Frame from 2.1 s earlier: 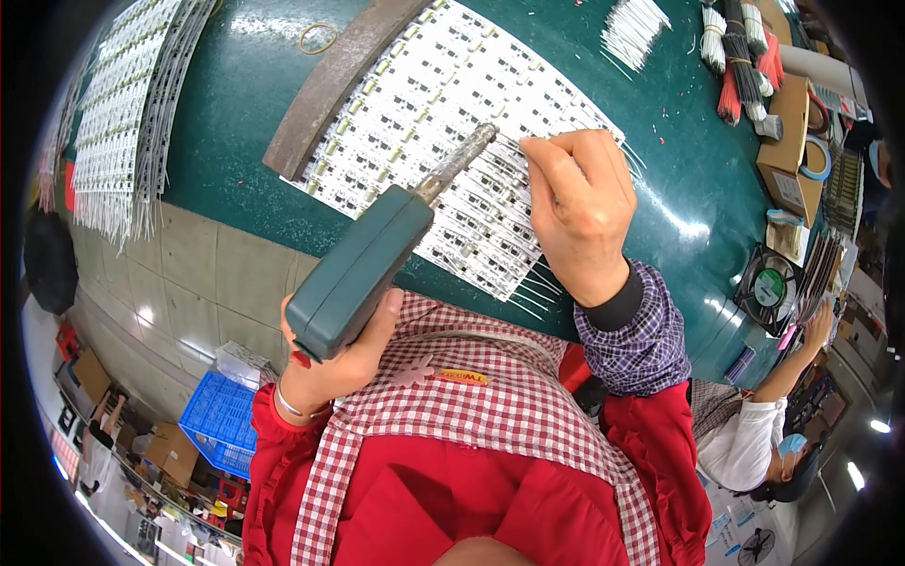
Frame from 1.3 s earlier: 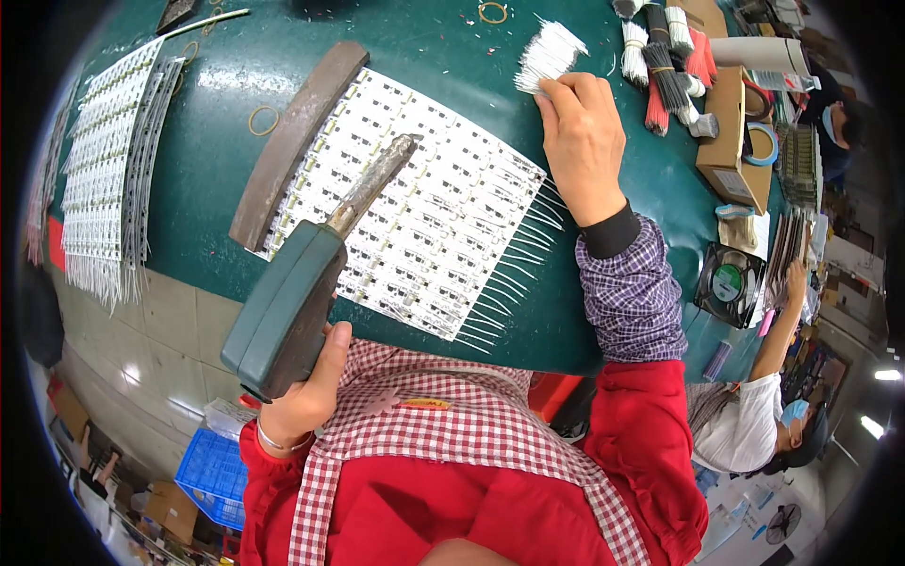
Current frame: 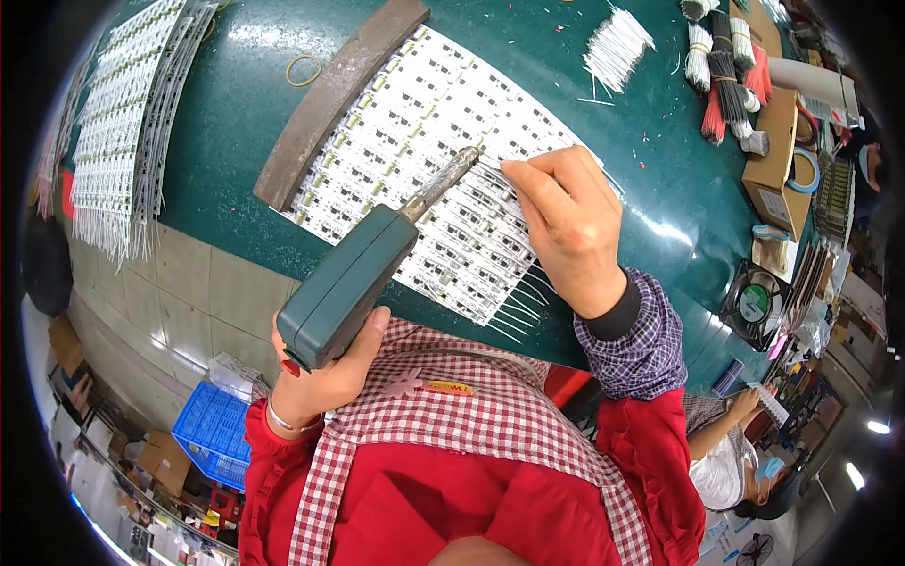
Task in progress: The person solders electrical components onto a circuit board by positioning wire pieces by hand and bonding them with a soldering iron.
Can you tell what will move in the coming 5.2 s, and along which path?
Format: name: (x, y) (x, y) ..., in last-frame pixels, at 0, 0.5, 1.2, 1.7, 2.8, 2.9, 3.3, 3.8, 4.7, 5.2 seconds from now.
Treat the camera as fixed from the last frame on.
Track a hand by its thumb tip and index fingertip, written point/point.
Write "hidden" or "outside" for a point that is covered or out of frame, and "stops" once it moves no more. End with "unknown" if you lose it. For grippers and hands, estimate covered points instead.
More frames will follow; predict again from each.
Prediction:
green soldering gun: (362, 266) (353, 266) (368, 262) (352, 269) (371, 261) (361, 261) (363, 256) (377, 255) (377, 249) (361, 258)
small bunch of short white wires: (493, 167) (497, 166) (504, 161) (502, 162) (499, 154) (500, 154) (508, 148) (503, 148) (507, 138) (505, 140)
left hand: (373, 324)/(370, 282) (375, 322)/(371, 288) (383, 314)/(380, 286) (374, 325)/(370, 291) (380, 314)/(379, 292) (374, 317)/(373, 290) (380, 315)/(379, 299) (385, 307)/(387, 286) (393, 308)/(389, 286) (386, 313)/(381, 291)
right hand: (526, 188)/(515, 168) (529, 188)/(518, 169) (531, 179)/(525, 162) (530, 185)/(524, 163) (526, 177)/(515, 156) (524, 173)/(514, 155) (533, 172)/(525, 151) (527, 172)/(521, 152) (530, 157)/(524, 144) (531, 159)/(524, 147)

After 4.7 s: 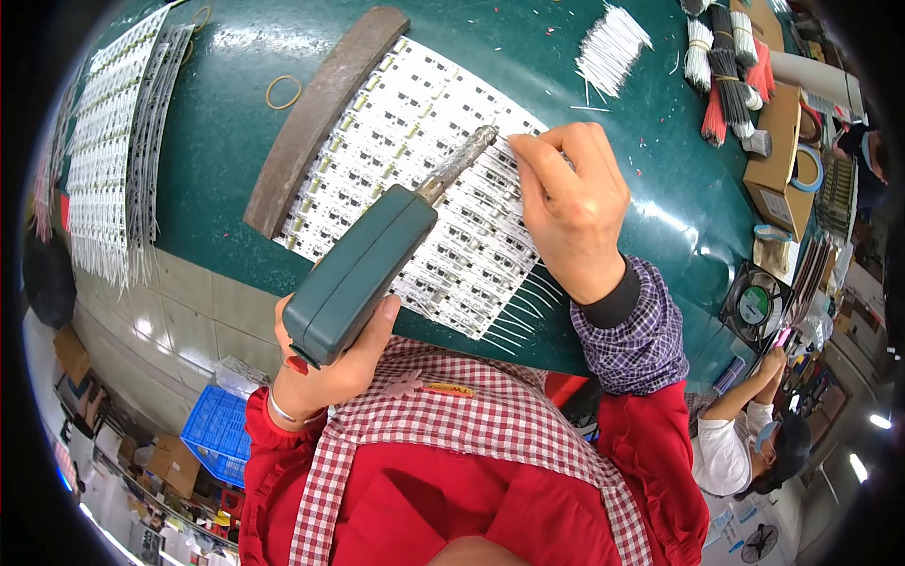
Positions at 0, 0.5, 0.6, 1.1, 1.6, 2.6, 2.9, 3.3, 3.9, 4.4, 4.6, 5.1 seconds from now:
green soldering gun: (375, 252) (359, 262) (359, 259) (346, 245) (344, 239) (371, 247) (374, 248) (363, 253) (371, 240) (376, 240) (366, 245) (373, 234)
small bunch of short white wires: hidden hidden hidden hidden (606, 88) (514, 148) (513, 148) (513, 149) (520, 142) (517, 140) (517, 140) (524, 133)
left hand: (391, 310)/(387, 289) (385, 316)/(379, 295) (382, 317)/(374, 290) (374, 302)/(372, 286) (374, 299)/(358, 252) (385, 316)/(391, 292) (385, 313)/(394, 290) (387, 314)/(380, 291) (392, 300)/(382, 272) (389, 305)/(389, 273) (385, 307)/(381, 275) (397, 297)/(387, 270)
right hand: (528, 157)/(521, 145) (528, 160)/(521, 148) (530, 160)/(524, 149) (597, 104)/(606, 88) (613, 104)/(611, 94) (539, 163)/(537, 151) (538, 163)/(537, 154) (537, 165)/(536, 153) (541, 159)/(541, 146) (539, 157)/(538, 147) (540, 157)/(538, 147) (550, 157)/(549, 141)

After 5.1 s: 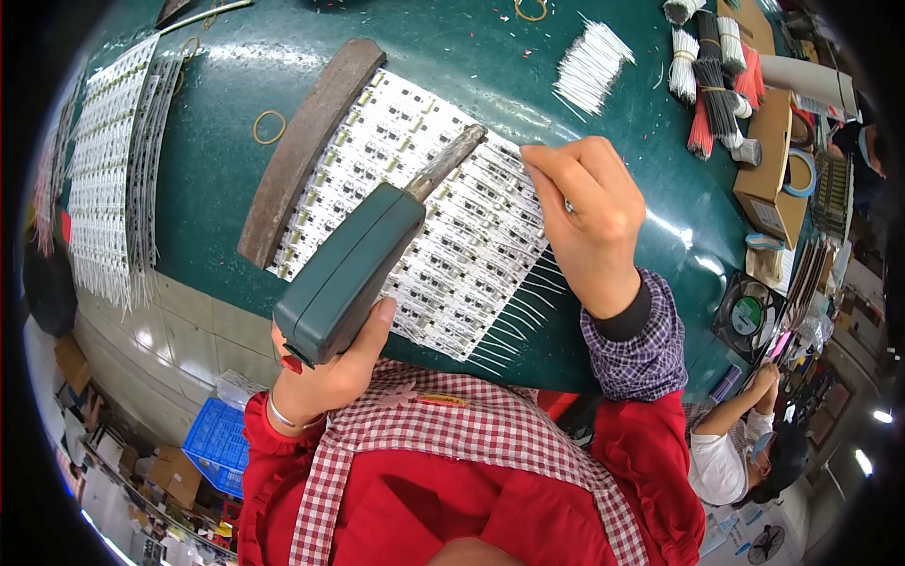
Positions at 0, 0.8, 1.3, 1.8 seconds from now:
green soldering gun: (365, 249) (353, 259) (321, 239) (342, 234)
small bunch of short white wires: (511, 149) (508, 146) (483, 122) (468, 121)
left hand: (389, 310)/(379, 284) (380, 323)/(374, 285) (356, 304)/(340, 256) (361, 296)/(352, 255)
right hand: (537, 171)/(535, 156) (530, 165)/(528, 153) (511, 140)/(508, 128) (491, 134)/(489, 123)

